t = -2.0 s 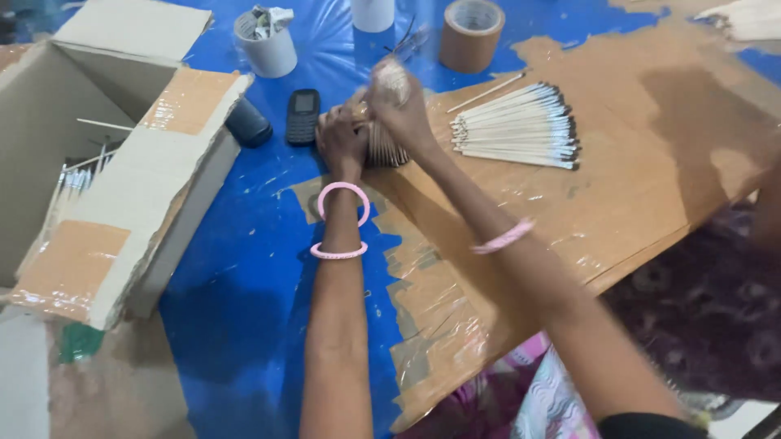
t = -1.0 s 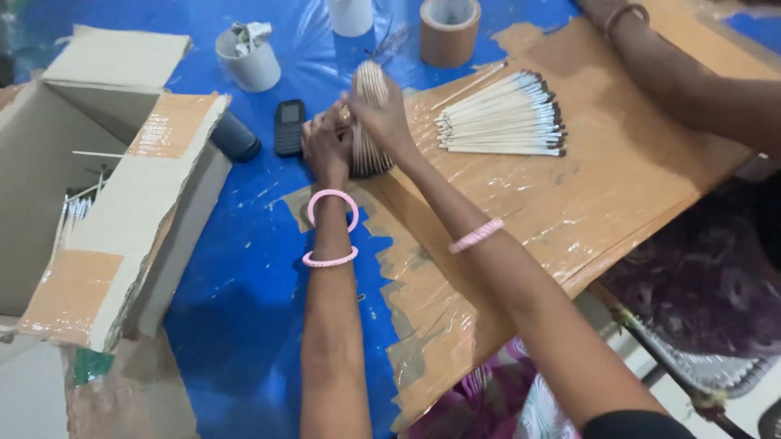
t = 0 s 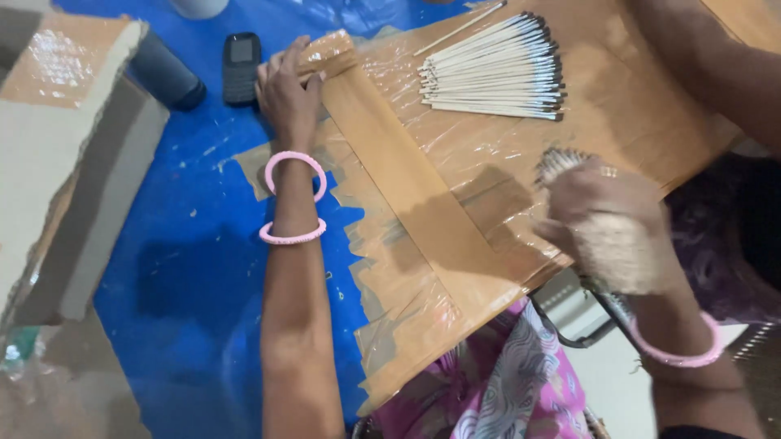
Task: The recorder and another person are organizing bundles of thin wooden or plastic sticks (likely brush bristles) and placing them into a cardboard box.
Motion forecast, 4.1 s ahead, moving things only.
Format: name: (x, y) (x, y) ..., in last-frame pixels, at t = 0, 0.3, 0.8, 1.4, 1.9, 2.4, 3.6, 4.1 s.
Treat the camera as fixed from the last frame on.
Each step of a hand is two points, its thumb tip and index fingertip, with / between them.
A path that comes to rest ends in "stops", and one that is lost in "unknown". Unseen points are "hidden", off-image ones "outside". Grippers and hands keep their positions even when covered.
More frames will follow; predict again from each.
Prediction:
bundle of wooden paintbrushes: (592, 219) (536, 270) (358, 68) (528, 226) (349, 81) (597, 258) (344, 45) (594, 300)
left hand: (322, 76)/(304, 37) (326, 78)/(309, 41) (317, 69)/(305, 33) (320, 68)/(304, 29) (319, 66)/(302, 31) (317, 65)/(298, 27) (306, 68)/(294, 34) (321, 74)/(304, 39)
right hand: (530, 231)/(550, 222) (534, 279)/(547, 269) (319, 30)/(328, 21) (512, 217)/(517, 201) (319, 58)/(323, 37) (524, 263)/(527, 254) (297, 28)/(305, 10) (553, 335)/(585, 332)

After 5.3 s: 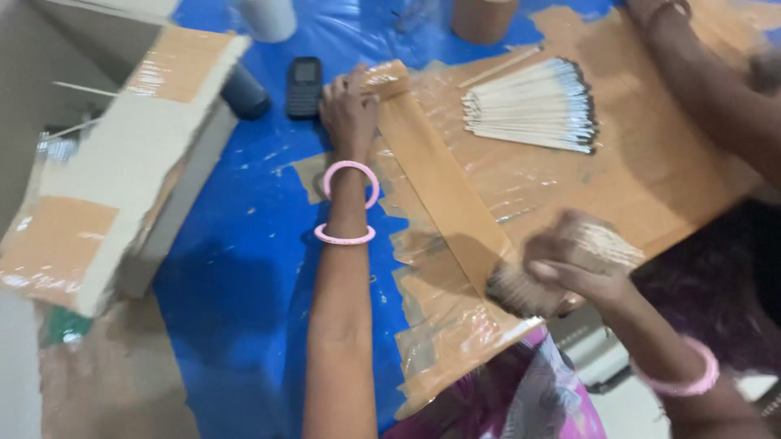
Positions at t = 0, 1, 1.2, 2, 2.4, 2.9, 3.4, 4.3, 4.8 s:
bundle of wooden paintbrushes: (561, 271) (282, 238) stops
small brown tape roll: (381, 80) (394, 72) (396, 69) (468, 147) (506, 198) (555, 290) (542, 278) (399, 107) (400, 90)
left hand: (372, 95)/(360, 60) (376, 67)/(354, 53) (375, 71)/(365, 62) (450, 150)/(433, 129) (485, 210)/(466, 175) (536, 301)/(524, 251) (538, 301)/(525, 254) (400, 111)/(376, 93) (403, 104)/(393, 74)
right hand: (537, 253)/(548, 243) (451, 139)/(447, 97) (474, 137)/(471, 77) (476, 139)/(471, 134) (505, 199)/(508, 189) (564, 308)/(571, 296) (482, 339)/(477, 327) (608, 422)/(585, 383) (515, 341)/(512, 321)

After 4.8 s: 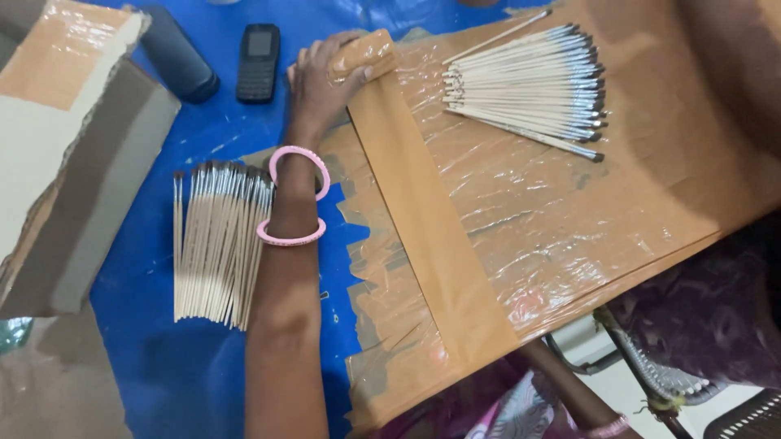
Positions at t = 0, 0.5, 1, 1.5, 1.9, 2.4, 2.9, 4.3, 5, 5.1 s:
bundle of wooden paintbrushes: (528, 85) (528, 85) (546, 88) (490, 125) outside (521, 102) (633, 308) (531, 291) (499, 350) (577, 401)
small brown tape roll: (362, 57) (358, 42) (355, 43) (367, 40) (363, 37) (361, 33) (353, 40) stops
left hand: (370, 75)/(356, 35) (361, 64)/(333, 23) (357, 56)/(334, 30) (366, 66)/(351, 18) (362, 63)/(345, 20) (359, 61)/(343, 20) (351, 70)/(334, 38) (356, 68)/(337, 21) (348, 67)/(332, 20) (348, 71)/(330, 26)
right hand: (498, 337)/(498, 315) (484, 239)/(456, 195) (481, 99)/(484, 67) (490, 100)/(495, 75) (408, 22)/(421, 5) (457, 103)/(478, 83) (557, 309)/(576, 310) (525, 270)/(545, 248) (463, 328)/(463, 315) (527, 396)/(528, 381)

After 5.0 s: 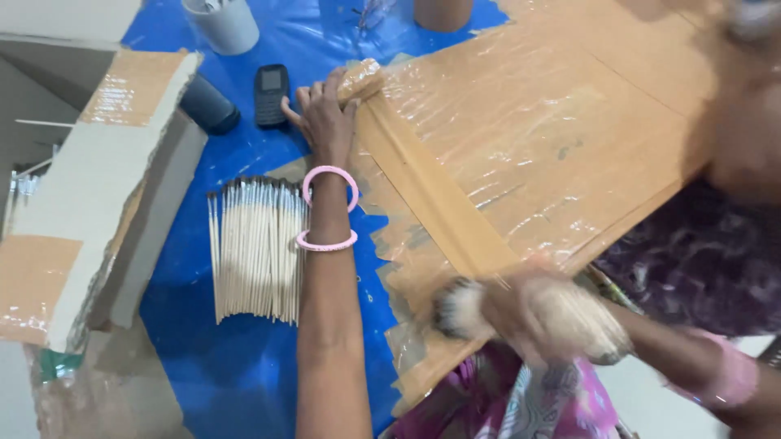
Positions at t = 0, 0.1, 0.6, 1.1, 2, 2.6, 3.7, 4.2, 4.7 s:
bundle of wooden paintbrushes: (527, 315) (601, 332) (563, 219) (557, 261) (515, 289) (385, 146) (489, 286) (467, 283) (442, 308)
left hand: (356, 107)/(340, 72) (356, 110)/(338, 77) (362, 106)/(346, 73) (360, 115)/(348, 79) (354, 104)/(341, 71) (348, 104)/(334, 73) (345, 110)/(326, 78) (341, 111)/(322, 79) (346, 106)/(329, 73)
right hand: (493, 300)/(490, 292) (559, 334)/(556, 323) (540, 230)/(556, 220) (523, 280)/(535, 268) (498, 293)/(483, 283) (360, 120)/(371, 102) (488, 291)/(465, 278) (458, 303)/(440, 293) (460, 366)/(428, 328)

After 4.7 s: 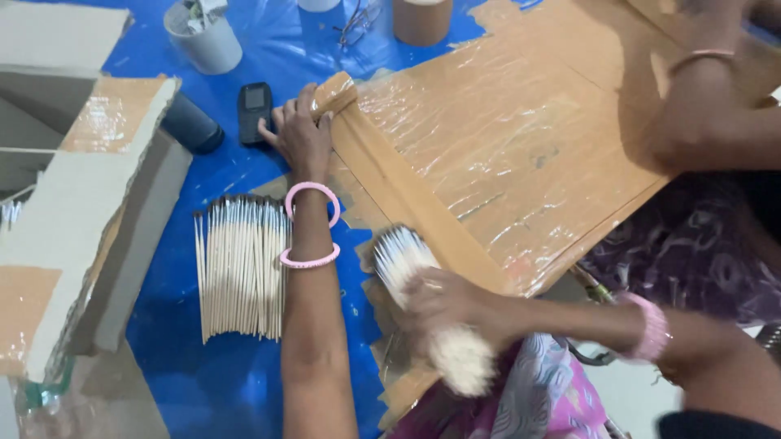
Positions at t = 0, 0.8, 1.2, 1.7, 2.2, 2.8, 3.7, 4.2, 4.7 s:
bundle of wooden paintbrushes: (431, 307) (577, 241) (472, 196) (390, 180) (489, 258) (419, 242) (556, 252) (489, 271) (365, 115)
left hand: (330, 119)/(311, 88) (327, 123)/(309, 94) (333, 124)/(314, 94) (327, 124)/(309, 97) (328, 121)/(308, 92) (324, 123)/(307, 93) (337, 124)/(319, 104) (346, 142)/(327, 122) (348, 159)/(332, 134)
right hand: (451, 362)/(418, 327) (517, 258)/(520, 234) (462, 205)/(451, 170) (366, 175)/(359, 158) (459, 248)/(462, 242) (402, 230)/(397, 206) (527, 261)/(535, 248) (482, 291)/(465, 257) (325, 94)/(326, 72)

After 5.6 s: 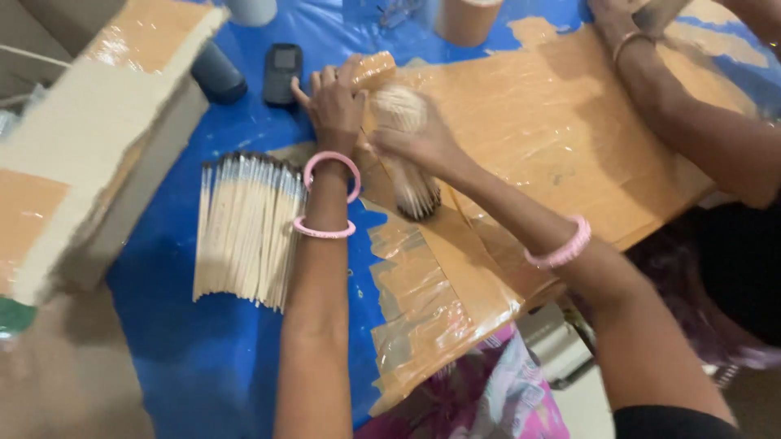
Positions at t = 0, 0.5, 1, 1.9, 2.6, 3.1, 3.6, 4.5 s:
bundle of wooden paintbrushes: (409, 152) (530, 307) (451, 171) (444, 167) (427, 283) (421, 274) (555, 210) (401, 144)
right hand: (385, 133)/(388, 105) (504, 316)/(516, 306) (440, 154)/(438, 153) (424, 179)/(426, 172) (411, 297)/(390, 244) (410, 296)/(394, 274) (509, 229)/(536, 227) (380, 121)/(388, 103)

